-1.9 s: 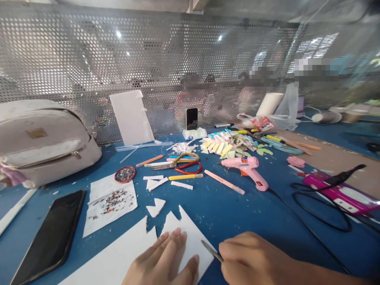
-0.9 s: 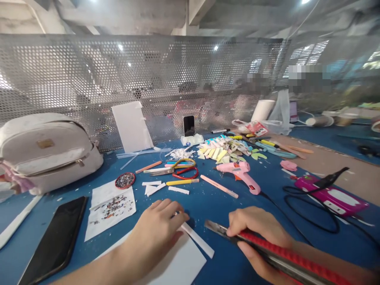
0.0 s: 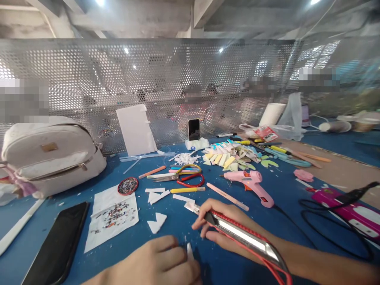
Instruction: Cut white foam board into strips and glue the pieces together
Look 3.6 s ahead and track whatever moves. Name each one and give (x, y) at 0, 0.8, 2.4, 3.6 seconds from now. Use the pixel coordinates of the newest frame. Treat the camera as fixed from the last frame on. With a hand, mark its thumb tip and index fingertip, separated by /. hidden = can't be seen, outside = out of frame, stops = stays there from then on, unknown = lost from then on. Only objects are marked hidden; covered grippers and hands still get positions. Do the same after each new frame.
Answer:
red utility knife: (240, 235) (265, 242) hidden (211, 271)
long white foam strip: (190, 252) (199, 233) (199, 233) (184, 266)
left hand: (203, 283)/(202, 280) outside/(201, 247) (193, 258)/(205, 241) (147, 215)/(153, 209)
right hand: (206, 239)/(201, 225) (221, 224)/(220, 224) unknown

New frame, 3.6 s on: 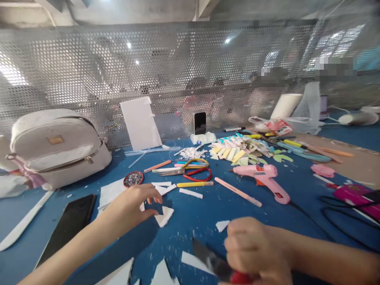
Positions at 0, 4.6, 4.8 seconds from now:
narrow white foam strip: (168, 189) (193, 202) (193, 201)
left hand: (154, 208)/(160, 203) (189, 204)/(189, 205) (193, 202)/(194, 203)

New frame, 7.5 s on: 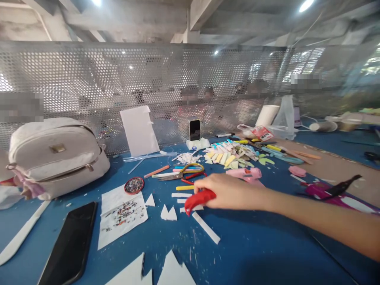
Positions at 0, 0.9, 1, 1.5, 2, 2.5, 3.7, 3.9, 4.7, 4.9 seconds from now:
red utility knife: (199, 199) (222, 210) (221, 210) (223, 211) (222, 206) (230, 199) (231, 204) stops
jagged white foam board sheet: (160, 276) (161, 171) (161, 163) (161, 133) (163, 141) (160, 141) stops
short white foam strip: (182, 195) (182, 195) (182, 195) (182, 195) (182, 195) (185, 194) (191, 200) (189, 199) (190, 204) (193, 203)
narrow white foam strip: (182, 201) (182, 201) (182, 201) (182, 201) (182, 201) (182, 201) (190, 204) (189, 204) (191, 206) (194, 206)
wide white foam strip: (185, 210) (185, 210) (185, 210) (185, 210) (185, 210) (185, 210) (191, 209) (190, 208) (194, 208) (195, 207)
right hand: (208, 200)/(204, 198) (226, 213)/(224, 210) (225, 214)/(221, 210) (227, 217)/(222, 211) (224, 210)/(218, 205) (227, 202)/(219, 191) (228, 209)/(220, 200) (229, 210)/(220, 201) (228, 210)/(220, 204) (227, 210)/(220, 204)

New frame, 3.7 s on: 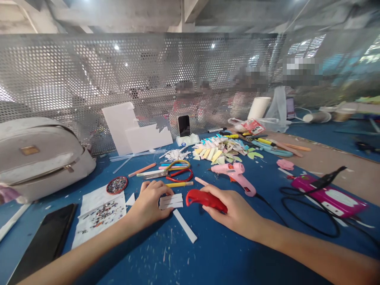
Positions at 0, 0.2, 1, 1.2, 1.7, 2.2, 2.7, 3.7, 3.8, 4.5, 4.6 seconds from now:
red utility knife: (208, 199) (208, 200) (208, 201) (207, 201) (203, 196) (199, 198) stops
short white foam strip: (172, 196) (170, 196) (170, 200) (173, 200) (165, 216) (150, 259) (146, 234) (148, 227) stops
narrow white foam strip: (172, 201) (170, 200) (172, 203) (174, 202) (166, 219) (158, 260) (148, 238) (147, 242) (150, 241) (140, 238) (140, 240)
wide white foam strip: (172, 206) (170, 205) (174, 205) (174, 204) (166, 221) (157, 268) (153, 266) stops
left hand: (170, 207)/(173, 197) (168, 207)/(172, 197) (171, 205)/(174, 200) (170, 200)/(173, 203) (157, 216)/(165, 218) (153, 260)/(159, 264) (139, 240)/(146, 235) (136, 228)/(143, 223) (138, 236)/(140, 232) (145, 238)/(144, 237) (146, 235)/(143, 242)
right hand: (205, 205)/(199, 196) (205, 205)/(199, 196) (205, 206)/(198, 199) (204, 206)/(198, 200) (202, 202)/(194, 190) (171, 249)/(164, 233) (161, 227)/(158, 229) (155, 232)/(155, 224) (155, 242)/(158, 230) (149, 250)/(154, 244) (146, 250)/(149, 236)

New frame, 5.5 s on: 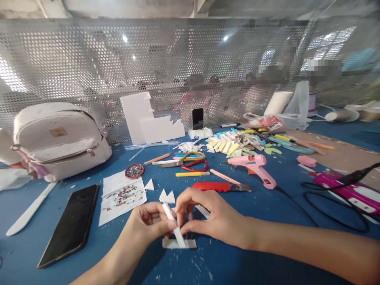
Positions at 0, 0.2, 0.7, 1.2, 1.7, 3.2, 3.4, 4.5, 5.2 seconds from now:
short white foam strip: (174, 210) (174, 210) (174, 210) (174, 210) (174, 210) (174, 210) (174, 210) (174, 210) (173, 202)
narrow white foam strip: (174, 226) (174, 227) (178, 229) (183, 238) (170, 214) (177, 236) (175, 235) (155, 207) (166, 224)
left hand: (182, 223)/(173, 225) (180, 223)/(172, 227) (182, 226)/(171, 224) (192, 239)/(175, 230) (176, 209)/(167, 215) (166, 231)/(172, 235) (166, 226)/(169, 229) (157, 201)/(157, 199) (162, 219)/(163, 217)
right hand: (178, 234)/(178, 215) (177, 235)/(178, 220) (183, 211)/(186, 204) (180, 222)/(184, 215) (185, 218)/(186, 217) (241, 254)/(233, 248) (244, 256)/(235, 250) (166, 181)/(165, 182) (181, 200)/(176, 197)

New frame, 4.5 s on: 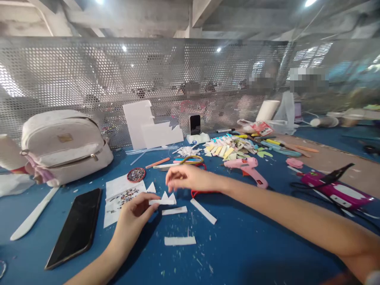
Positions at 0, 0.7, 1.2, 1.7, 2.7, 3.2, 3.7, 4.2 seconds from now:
short white foam strip: (174, 211) (175, 202) (168, 209) (171, 210) (169, 206) (165, 218) (171, 228) (167, 219)
narrow white foam strip: (163, 202) (173, 216) (172, 219) stops
wide white foam strip: (180, 241) (180, 241) (180, 241) (180, 241) (172, 211) (167, 219) (172, 230) (168, 221)
left hand: (160, 201)/(160, 200) (165, 218)/(165, 217) (156, 204)/(163, 201) (163, 212)/(165, 212) (160, 209)/(164, 204) (167, 211)/(162, 213) (173, 220)/(164, 222) (168, 211)/(162, 215)
right hand: (169, 182)/(168, 183) (182, 200)/(178, 197) (175, 211)/(174, 202) (174, 203)/(168, 197) (170, 206)/(171, 206) (166, 217)/(167, 216) (168, 212)/(168, 211) (166, 213)/(165, 202)

